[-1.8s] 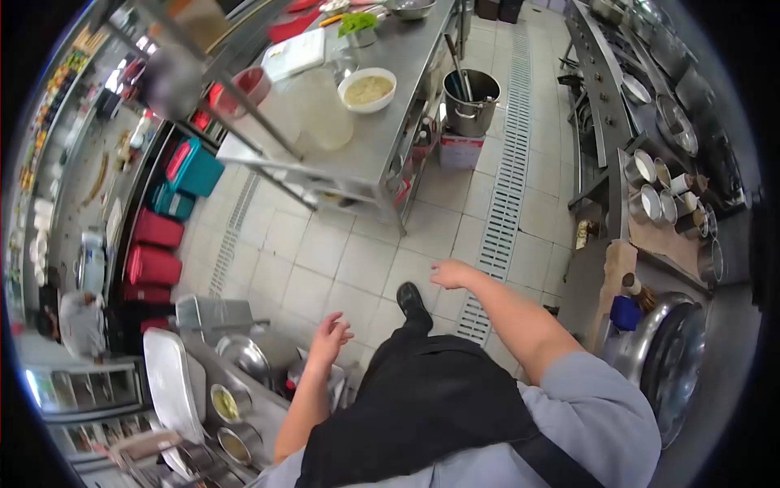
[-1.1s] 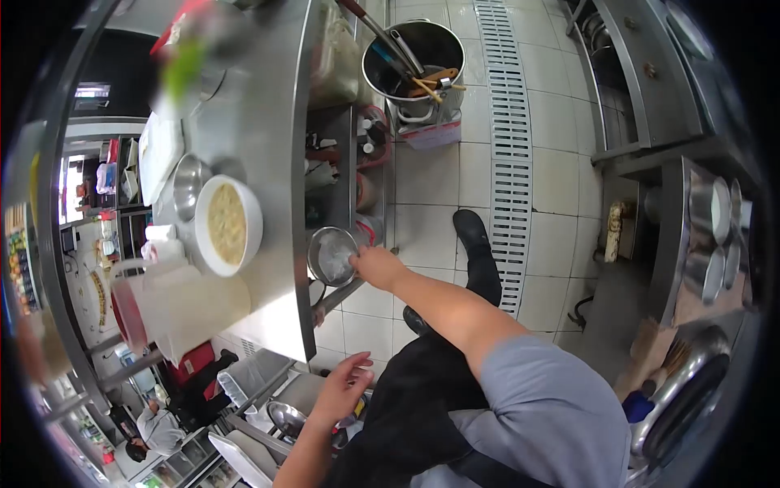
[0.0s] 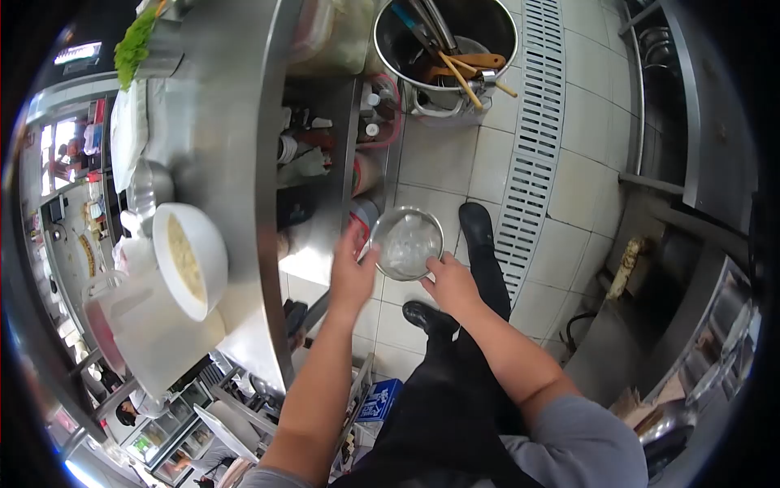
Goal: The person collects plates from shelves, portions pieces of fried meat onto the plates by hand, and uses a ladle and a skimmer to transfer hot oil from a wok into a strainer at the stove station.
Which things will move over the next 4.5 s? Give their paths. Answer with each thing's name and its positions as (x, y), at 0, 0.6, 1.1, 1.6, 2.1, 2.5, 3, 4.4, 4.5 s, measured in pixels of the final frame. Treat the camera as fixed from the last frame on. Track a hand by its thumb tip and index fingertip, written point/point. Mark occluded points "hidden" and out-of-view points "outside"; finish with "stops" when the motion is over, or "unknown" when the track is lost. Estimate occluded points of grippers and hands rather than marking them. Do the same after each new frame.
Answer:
small steel pot with plastic bag inside: (406, 243) (331, 105) (350, 122) (387, 154) (396, 183) (380, 192) (384, 195) (265, 223) (265, 218)
black pouch: (305, 204) (305, 204) (305, 204) (305, 204) (282, 204) (288, 188) (284, 175) hidden hidden
left hand: (375, 251)/(357, 229) (340, 167)/(319, 151) (305, 121)/(321, 114) (327, 156)/(308, 157) (300, 209)/(274, 229) (302, 180)/(270, 200) (316, 186)/(283, 202) (353, 384)/(354, 377) (347, 386)/(347, 379)
right hand: (426, 280)/(430, 267) (364, 119)/(361, 112) (397, 130)/(393, 123) (420, 167)/(420, 156) (427, 202)/(429, 187) (414, 210)/(412, 195) (411, 219)/(411, 205) (252, 289)/(256, 277) (248, 284)/(249, 267)

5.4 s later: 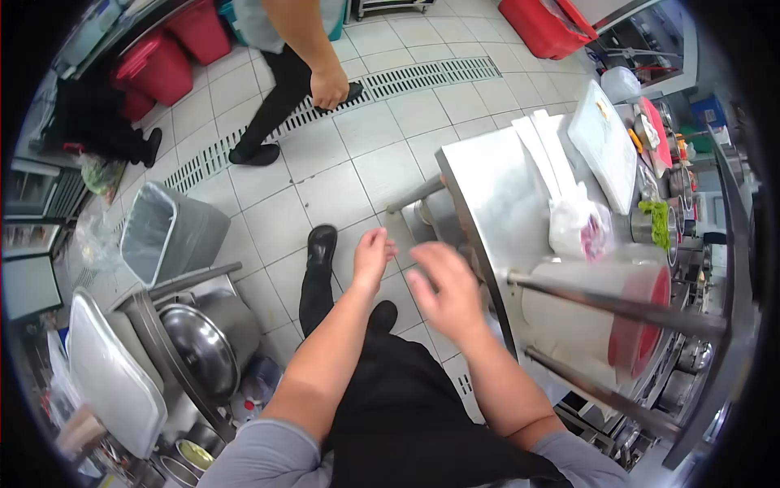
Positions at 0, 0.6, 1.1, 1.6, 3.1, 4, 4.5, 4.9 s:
small steel pot with plastic bag inside: (490, 262) (477, 244) stops
round white plate: hidden hidden hidden hidden (556, 484) (621, 348) (612, 345) (610, 375)
round white plate: hidden hidden (520, 191) (518, 177) (447, 405) (568, 399) (582, 392) (581, 412)
left hand: (385, 230)/(386, 232) (510, 166)/(508, 165) (515, 178)/(516, 175) (523, 168)/(523, 166) (446, 395)/(440, 374) (577, 389)/(577, 366) (591, 379)/(587, 365) (590, 398)/(586, 389)
right hand: (415, 278)/(419, 255) (454, 189)/(476, 170) (450, 194)/(469, 178) (450, 188)/(470, 172) (558, 473)/(559, 463) (618, 342)/(610, 338) (611, 341)/(602, 328) (607, 375)/(600, 361)

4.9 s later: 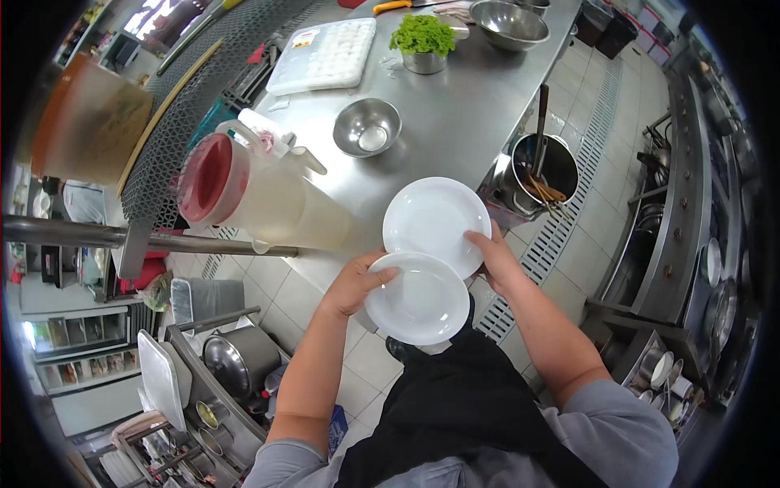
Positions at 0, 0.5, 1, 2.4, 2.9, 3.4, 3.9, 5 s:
round white plate: (436, 227) (507, 274) (466, 269) (402, 233) (390, 240) (378, 248) stops
round white plate: (417, 298) (473, 342) (455, 321) (358, 337) (357, 377) (320, 369) (319, 358) (316, 354)
left hand: (395, 271)/(403, 263) (464, 317)/(467, 310) (441, 303)/(440, 294) (341, 322)/(332, 315) (334, 372)/(337, 367) (303, 373)/(309, 367) (302, 360)/(309, 357) (299, 354)/(305, 350)
right hand: (468, 231)/(472, 221) (528, 281)/(527, 263) (483, 272)/(481, 256) (419, 234)/(425, 229) (377, 359)/(382, 355) (297, 250)/(324, 232) (304, 236)/(331, 217) (288, 235)/(300, 212)

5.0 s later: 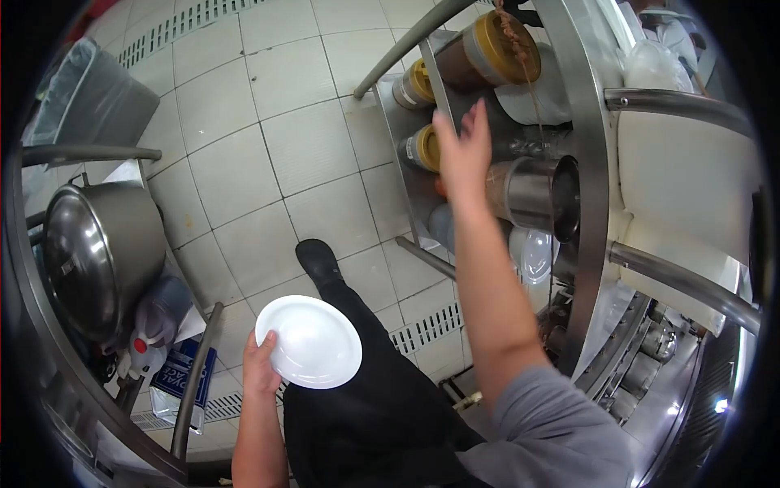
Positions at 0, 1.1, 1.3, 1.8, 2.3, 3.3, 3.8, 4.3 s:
small steel pot with plastic bag inside: (542, 195) (540, 181) (532, 153) (510, 137) (510, 137) (510, 137) hidden hidden
clear plastic tub of brown food: (496, 189) (489, 174) (476, 152) (473, 142) (473, 142) (473, 142) hidden hidden
round white plate: (533, 253) (533, 253) (533, 253) (533, 253) (541, 254) (524, 223) hidden hidden
round white plate: (308, 342) (312, 376) (311, 378) (321, 415) (368, 414) (379, 449) outside outside
left hand: (272, 330)/(273, 318) (278, 367)/(278, 353) (276, 369)/(276, 354) (288, 413)/(280, 388) (336, 416)/(329, 400) (345, 463)/(336, 441) outside outside
right hand: (445, 119)/(487, 109) (511, 203)/(508, 208) (500, 181)/(496, 186) (481, 335)/(476, 334) (561, 252)/(558, 243) (528, 224)/(517, 217) (394, 390)/(391, 372) outside

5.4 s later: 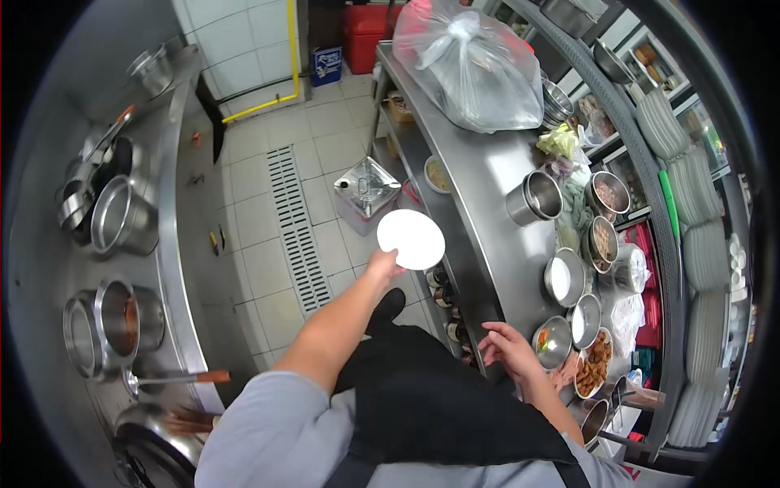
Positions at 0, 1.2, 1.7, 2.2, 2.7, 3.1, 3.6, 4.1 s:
square white dish: hidden (701, 161) (722, 206) (419, 361) (408, 366) (434, 412) (509, 414) (518, 438)
left hand: (396, 248)/(398, 249) (431, 170)/(425, 171) (435, 169)/(429, 172) (430, 189)/(423, 192) (438, 354)/(420, 357) (451, 396)/(446, 402) (537, 400)/(527, 398) (588, 381)/(584, 391)
right hand: (492, 329)/(483, 324) (705, 160)/(713, 178) (720, 209)/(726, 225) (406, 360)/(406, 378) (387, 349)/(382, 364) (419, 439)/(426, 451) (506, 433)/(499, 423) (518, 454)/(516, 444)

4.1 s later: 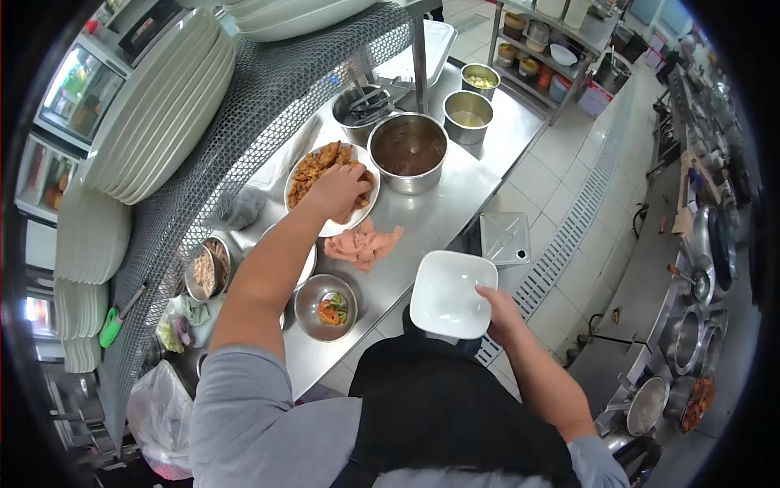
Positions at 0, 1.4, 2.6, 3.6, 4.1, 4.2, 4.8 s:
square white dish: (453, 294) (376, 223) (400, 237) (411, 252) (405, 366) (401, 393) (285, 418)
handful of fried meat pieces: (347, 189) (378, 221) (400, 242) (412, 256) (404, 366) (401, 393) (285, 418)
left hand: (348, 201)/(365, 192) (293, 190)/(297, 176) (361, 225)/(363, 218) (327, 232)/(324, 229) (367, 379)/(364, 371) (375, 407)/(376, 404) (291, 430)/(291, 427)
right hand: (476, 288)/(465, 284) (410, 204)/(388, 209) (438, 224)/(415, 225) (447, 245)/(425, 242) (440, 350)/(417, 344) (430, 378)/(412, 374) (388, 429)/(386, 433)

